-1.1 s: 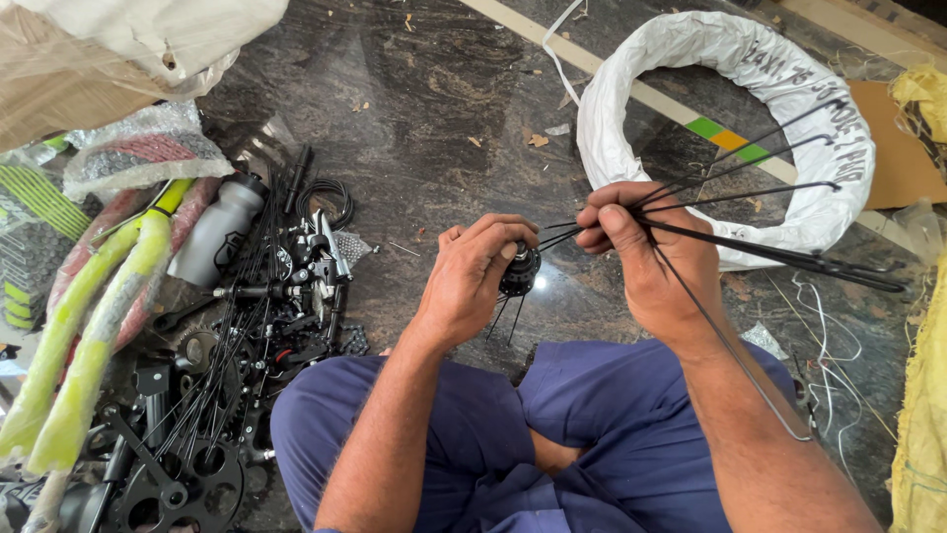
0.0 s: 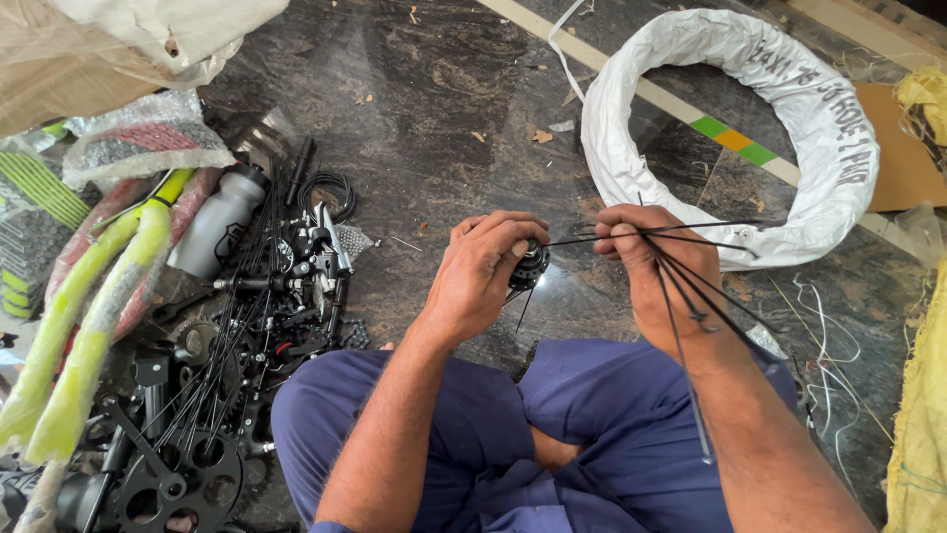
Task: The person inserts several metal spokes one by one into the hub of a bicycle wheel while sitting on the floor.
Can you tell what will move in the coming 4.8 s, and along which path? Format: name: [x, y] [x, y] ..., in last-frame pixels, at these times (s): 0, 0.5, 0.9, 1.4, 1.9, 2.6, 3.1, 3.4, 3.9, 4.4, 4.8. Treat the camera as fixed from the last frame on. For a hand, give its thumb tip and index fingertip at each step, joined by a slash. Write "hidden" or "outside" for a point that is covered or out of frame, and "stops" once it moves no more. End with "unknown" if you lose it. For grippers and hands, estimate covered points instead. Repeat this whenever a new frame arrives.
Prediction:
black bicycle wheel hub: [528, 266] [527, 266] [520, 266] [512, 263] [510, 263] [512, 265] [547, 286] [567, 312] [562, 308] [569, 300] [586, 233]
bunch of black metal spokes: [681, 264] [699, 251] [735, 260] [716, 255] [706, 259] [635, 241] [581, 231] [572, 238] [654, 222] [671, 221] [648, 221]
left hand: [526, 241]/[542, 238] [526, 247]/[541, 239] [536, 256]/[533, 239] [542, 258]/[529, 246] [544, 260]/[527, 249] [550, 262]/[532, 251] [590, 284]/[573, 266] [616, 319]/[603, 292] [495, 307]/[548, 237] [517, 246]/[584, 267] [580, 311]/[563, 306]
right hand: [620, 227]/[601, 216] [635, 235]/[622, 231] [669, 235]/[644, 231] [642, 241]/[628, 232] [626, 242]/[612, 238] [586, 255]/[571, 254] [532, 306]/[528, 284] [535, 298]/[534, 277] [620, 248]/[620, 230] [628, 252]/[633, 233] [622, 216]/[618, 211]

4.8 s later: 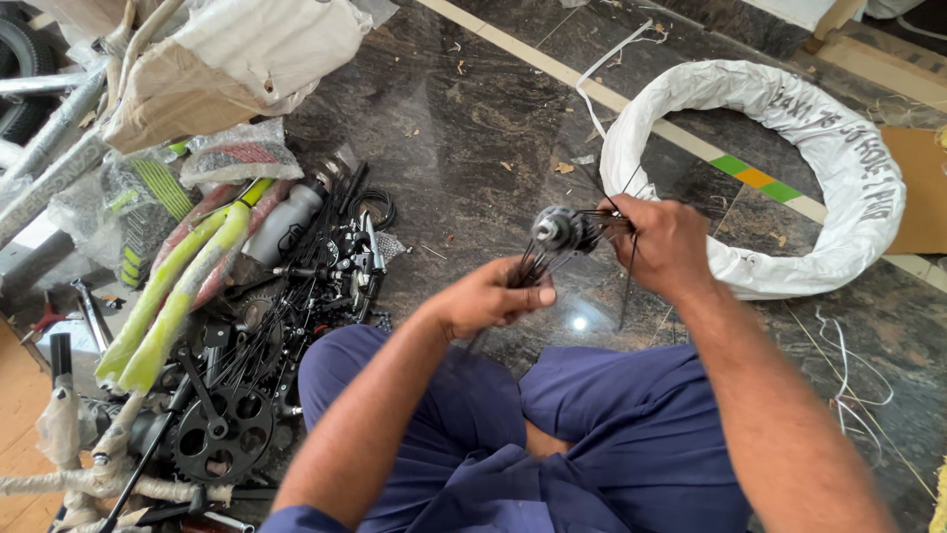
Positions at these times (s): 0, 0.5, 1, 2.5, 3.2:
black bicycle wheel hub: [564, 230] [531, 240] [503, 257] [481, 286] [479, 283]
bunch of black metal spokes: [627, 225] [644, 261] [671, 260] [516, 300] [547, 286]
left hand: [551, 296]/[546, 297] [524, 226]/[483, 228] [455, 246]/[442, 249] [459, 264]/[431, 275] [457, 261]/[428, 274]
right hand: [603, 220]/[601, 216] [608, 266]/[607, 263] [626, 246]/[619, 249] [488, 262]/[481, 240] [502, 238]/[496, 239]

